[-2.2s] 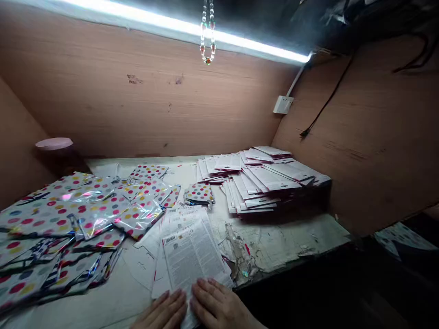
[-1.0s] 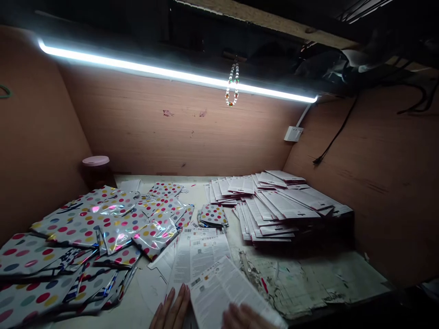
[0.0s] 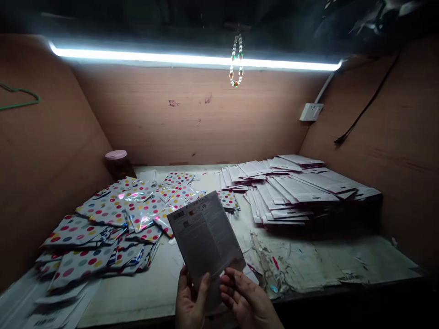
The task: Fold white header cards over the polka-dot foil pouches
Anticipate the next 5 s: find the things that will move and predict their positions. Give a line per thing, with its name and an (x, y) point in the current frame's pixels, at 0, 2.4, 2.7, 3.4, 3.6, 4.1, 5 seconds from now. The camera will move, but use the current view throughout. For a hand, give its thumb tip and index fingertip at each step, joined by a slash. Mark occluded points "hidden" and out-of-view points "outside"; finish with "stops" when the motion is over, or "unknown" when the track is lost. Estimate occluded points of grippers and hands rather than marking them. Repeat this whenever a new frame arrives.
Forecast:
white printed card sleeve: (206, 245) hidden (176, 293) (192, 258) stops
polka-dot foil pouch: (228, 201) (217, 233) (218, 232) (223, 229) (234, 300) (238, 317) (255, 300)
right hand: (237, 277)/(228, 270) (233, 253)/(214, 230) (227, 251)/(212, 234) (240, 240)/(236, 245) outside unknown

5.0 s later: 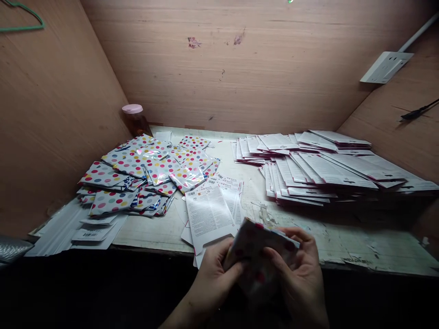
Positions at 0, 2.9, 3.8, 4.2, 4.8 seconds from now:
white printed card sleeve: (210, 219) (212, 246) (219, 217) (220, 218) (224, 225)
left hand: (247, 260)/(247, 241) (191, 248)/(226, 224) (227, 256)/(223, 226) (228, 256)/(223, 226) (224, 278)/(226, 255)
right hand: (272, 250)/(281, 231) (206, 278)/(204, 240) (238, 223)/(236, 225) (234, 227)/(233, 231) (237, 275)/(230, 263)

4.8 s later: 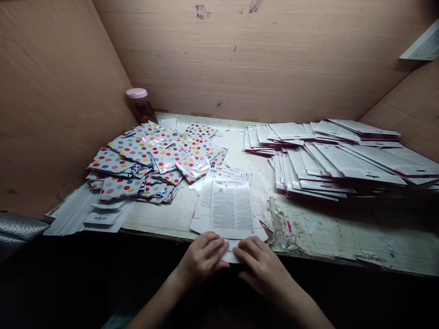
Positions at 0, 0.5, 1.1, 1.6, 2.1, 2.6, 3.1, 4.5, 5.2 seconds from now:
white printed card sleeve: (231, 215) (229, 208) (225, 210) (257, 195) hidden hidden hidden hidden hidden
white printed card sleeve: hidden hidden hidden (214, 203) (208, 189) (219, 203) (216, 202) (231, 206) (227, 204)
stack of white card sleeves: (204, 212) (204, 212) (204, 212) (204, 212) (204, 212) (204, 212) (204, 212) (230, 220) (230, 214)
left hand: (229, 265)/(232, 243) (220, 234)/(226, 228) (220, 254)/(227, 239) (206, 226)/(198, 200) (198, 198)/(188, 195) (217, 230)/(204, 224) (209, 228)/(198, 216) (215, 207)/(205, 195) (212, 214)/(201, 205)
right hand: (243, 263)/(236, 251) (242, 232)/(237, 228) (231, 251)/(228, 233) (291, 213)/(271, 196) (258, 193)/(254, 183) (242, 231)/(236, 221) (244, 236)/(238, 218) (236, 207)/(244, 195) (245, 235)/(237, 225)

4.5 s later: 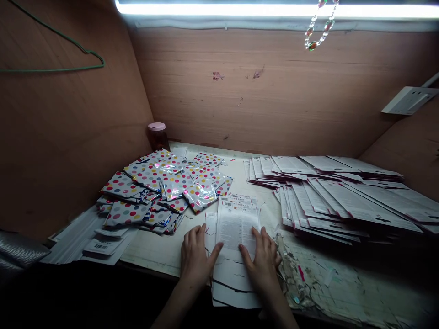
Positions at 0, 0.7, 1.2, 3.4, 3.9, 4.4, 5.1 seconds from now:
white printed card sleeve: (237, 242) (234, 240) (236, 242) hidden hidden (188, 272) (221, 252)
polka-dot foil pouch: (200, 195) (200, 195) (200, 195) (163, 264) (174, 284) hidden hidden
left hand: (221, 243)/(210, 227) (217, 251)/(206, 239) (220, 245)/(213, 245) unknown
right hand: (243, 244)/(251, 229) (254, 282)/(244, 268) (256, 282)/(248, 266) (178, 255)/(150, 240) outside/(149, 303) outside/(188, 319) (241, 267)/(239, 270)

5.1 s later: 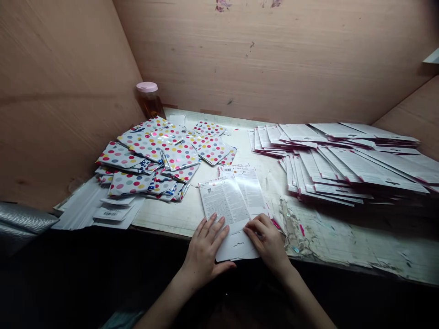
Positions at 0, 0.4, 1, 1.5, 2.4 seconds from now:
left hand: (235, 266)/(230, 227) (237, 266)/(230, 227) (234, 262)/(229, 227) (234, 262)/(229, 227) (222, 258)/(226, 244)
right hand: (248, 227)/(246, 229) (244, 223)/(243, 227) (242, 224)/(243, 228) (243, 222)/(241, 226) (253, 267)/(242, 254)

